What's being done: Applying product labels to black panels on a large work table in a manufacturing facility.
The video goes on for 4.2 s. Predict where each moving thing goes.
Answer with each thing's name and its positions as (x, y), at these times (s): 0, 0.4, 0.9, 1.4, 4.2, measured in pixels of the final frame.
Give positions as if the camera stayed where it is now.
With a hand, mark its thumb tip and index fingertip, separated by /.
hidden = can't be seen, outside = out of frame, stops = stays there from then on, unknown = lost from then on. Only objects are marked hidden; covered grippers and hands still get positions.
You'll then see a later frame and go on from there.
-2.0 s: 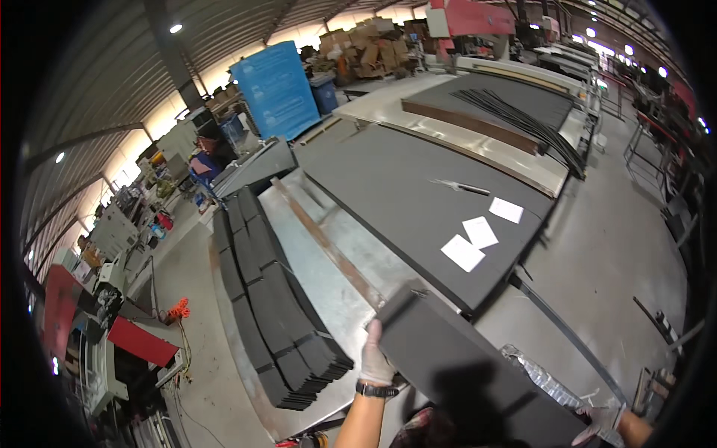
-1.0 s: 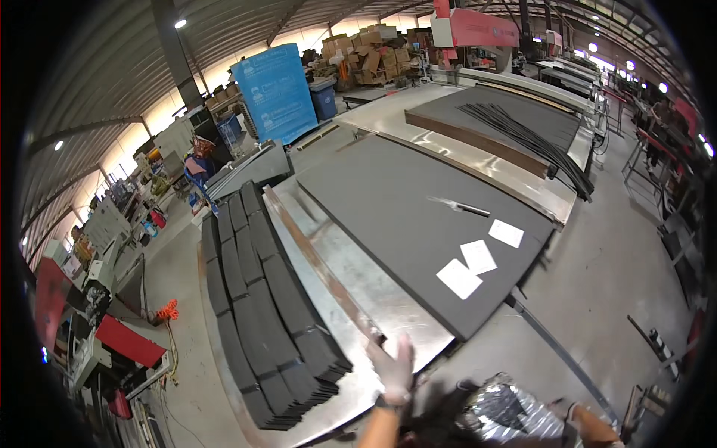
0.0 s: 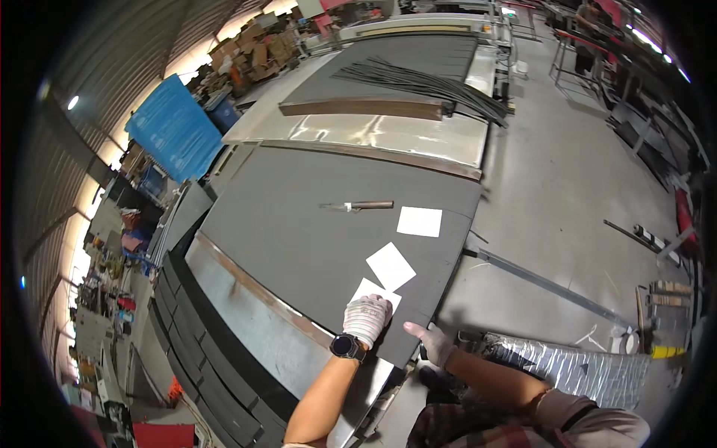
long black foam strip bundle: (286, 286) (286, 286) (298, 288) (335, 306) (383, 331)
white label with red print: (376, 300) (355, 326) (368, 331) (425, 360) (539, 387)
left hand: (384, 311)/(377, 307) (366, 326)/(363, 323) (386, 320)/(383, 316) (457, 392)/(446, 383) (463, 405)/(458, 405)
right hand: (405, 326)/(406, 326) (404, 327)/(408, 322) (421, 333)/(421, 329) (484, 347)/(488, 337) (478, 386)/(453, 388)

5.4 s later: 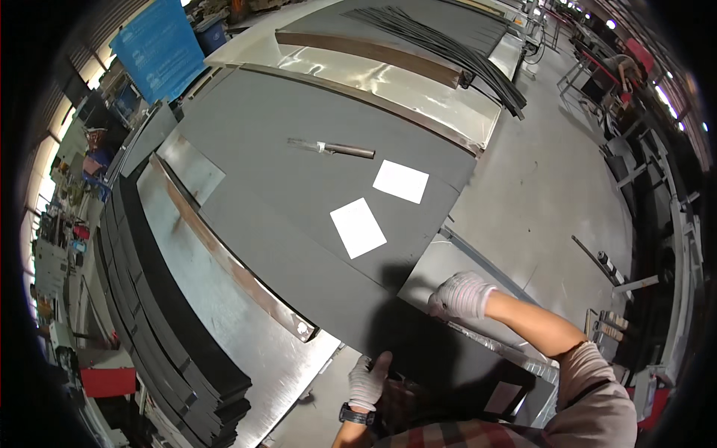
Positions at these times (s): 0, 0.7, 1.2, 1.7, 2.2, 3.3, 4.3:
long black foam strip bundle: (342, 308) (408, 333) (399, 337) (395, 327) (423, 346) (478, 380) (475, 367)
left hand: (388, 359)/(384, 364) (415, 356)/(387, 342) (381, 378)/(381, 388) (360, 371)/(372, 382) (381, 357)/(378, 365) (423, 392)/(411, 382) (365, 381)/(379, 379)
right hand: (439, 313)/(440, 314) (426, 342)/(432, 308) (442, 313)/(441, 307) (404, 381)/(405, 356) (437, 316)/(442, 316) (447, 388)/(434, 375) (428, 378)/(434, 355)

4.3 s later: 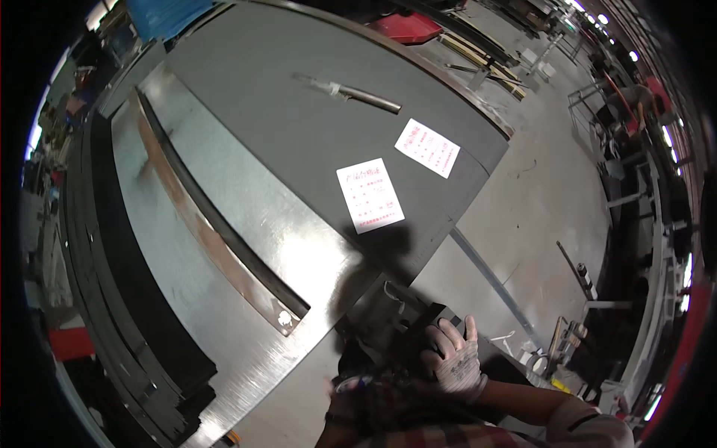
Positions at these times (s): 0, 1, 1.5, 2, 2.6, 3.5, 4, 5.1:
long black foam strip bundle: (499, 386) (494, 384) (376, 377) (171, 226) (121, 213) stops
long black foam strip bundle: (286, 157) (286, 157) (286, 157) (286, 157) (286, 157) (286, 157) (305, 123) (295, 146)
white label with red print: (370, 195) (370, 195) (370, 195) (370, 195) (370, 195) (351, 203) (347, 226) (506, 310)
black tape roll with blue core: hidden hidden (527, 404) (285, 295) hidden hidden hidden hidden
long rusty metal bar: (194, 222) (194, 222) (194, 222) (194, 222) (216, 211) (276, 119) stops
left hand: (349, 378)/(364, 375) (435, 314)/(410, 293) (231, 341)/(274, 314) (243, 352)/(272, 332) (328, 281)/(273, 277) (361, 212)/(351, 209) (365, 274)/(370, 275) (204, 108)/(183, 97)
right hand: (420, 379)/(429, 355) (493, 325)/(489, 322) outside/(502, 413) (252, 337)/(248, 288) (498, 329)/(491, 327) (404, 227)/(390, 227) (428, 236)/(410, 241) (502, 371)/(506, 363)

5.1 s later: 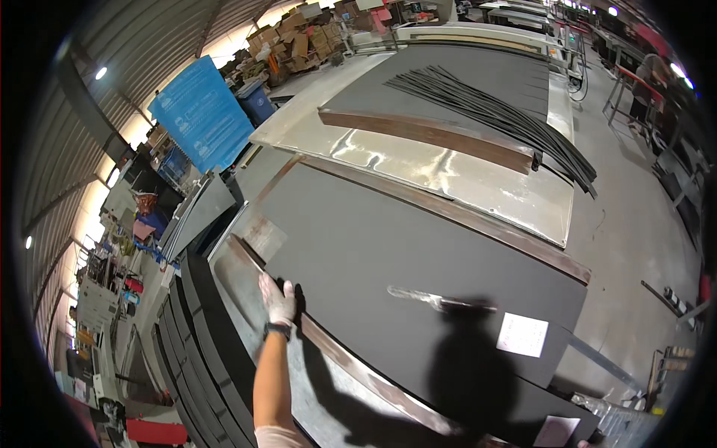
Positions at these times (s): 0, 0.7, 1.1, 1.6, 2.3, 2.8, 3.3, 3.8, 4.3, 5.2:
long black foam strip bundle: (392, 358) (405, 365) (398, 378) (416, 360) (457, 387) (426, 371) (437, 367) (449, 380) (492, 388) (466, 389)
white label with red print: (557, 431) (598, 411) (598, 411) (543, 420) (553, 423) (532, 411) (552, 418) (573, 423) (611, 427) hidden
black tape roll with blue core: hidden hidden (618, 400) (548, 369) (586, 417) (564, 422) (541, 426) (581, 364) (550, 424) (524, 428)
left hand: (288, 283)/(264, 273) (302, 240)/(298, 250) (256, 243)/(234, 246) (513, 430)/(493, 425) outside (519, 421)/(515, 410) (514, 425)/(507, 430) (518, 425)/(496, 414) outside (494, 434)/(498, 438)
right hand: (583, 441)/(588, 432) (617, 433)/(614, 436) (624, 395)/(620, 394) (528, 393)/(526, 379) (578, 431)/(564, 435) (554, 392)/(552, 384) outside/(538, 441) (543, 401)/(550, 377) (559, 440)/(535, 444) (527, 437)/(534, 410)

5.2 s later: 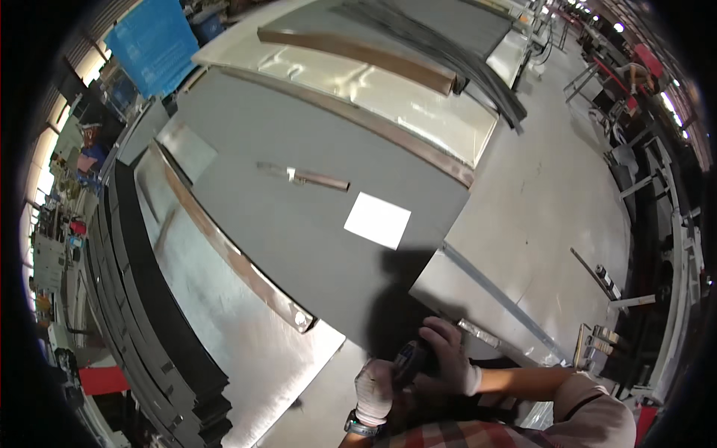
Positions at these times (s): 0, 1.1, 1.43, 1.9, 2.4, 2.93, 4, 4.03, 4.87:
long black foam strip bundle: (336, 297) (422, 347) (412, 347) (392, 330) (429, 351) (466, 367) (469, 369) (468, 368) (520, 389)
black tape roll with blue core: (408, 362) (462, 302) hidden hidden hidden hidden hidden hidden hidden
left hand: (379, 364)/(386, 371) (419, 373)/(391, 361) (379, 387)/(376, 397) (371, 365)/(393, 356) (392, 355)/(385, 369) (423, 369)/(403, 353) (395, 355)/(405, 348) (390, 347)/(404, 340) (431, 355)/(422, 354)
right hand: (411, 375)/(419, 342) (447, 357)/(439, 327) (457, 298)/(463, 294) (415, 381)/(421, 356) (447, 345)/(446, 340) (427, 339)/(442, 310) (452, 329)/(447, 309) (451, 326)/(448, 306) (439, 401)/(431, 374)

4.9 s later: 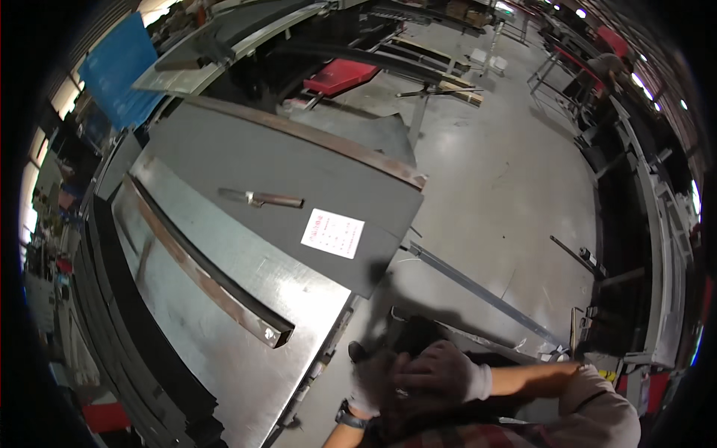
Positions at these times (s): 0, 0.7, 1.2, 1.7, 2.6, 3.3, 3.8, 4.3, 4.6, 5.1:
long black foam strip bundle: (493, 386) (506, 399) (248, 413) (140, 325) (123, 264) stops
long black foam strip bundle: (247, 224) (247, 224) (247, 224) (247, 224) (247, 224) (247, 224) (234, 200) (285, 235) (321, 229) (312, 255)
white label with red print: (333, 233) (333, 233) (333, 233) (333, 233) (333, 233) (333, 233) (333, 233) (399, 276) (449, 263) (428, 290)
black tape roll with blue core: hidden hidden (401, 383) (353, 354) hidden hidden hidden (435, 246) (458, 307) hidden
knife with brown handle: (261, 198) (261, 198) (261, 198) (261, 198) (261, 198) (199, 281) (207, 280) stops
long rusty metal bar: (190, 270) (190, 270) (190, 270) (190, 270) (192, 205) (194, 211) stops
left hand: (406, 359)/(398, 360) (391, 354)/(352, 354) (284, 395)/(314, 378) (251, 387)/(255, 384) (267, 239)/(234, 242) (218, 296)/(202, 292) (338, 292)/(338, 292) (413, 323)/(382, 313) (445, 345)/(439, 341) (421, 321)/(421, 313)
right hand: (416, 404)/(404, 379) (480, 356)/(473, 345) (362, 432)/(354, 385) (342, 380)/(332, 368) (488, 287)/(490, 284) (341, 248)/(338, 252) (386, 253)/(382, 263) (416, 289)/(416, 257) (476, 332)/(452, 332) (441, 279)/(435, 271)

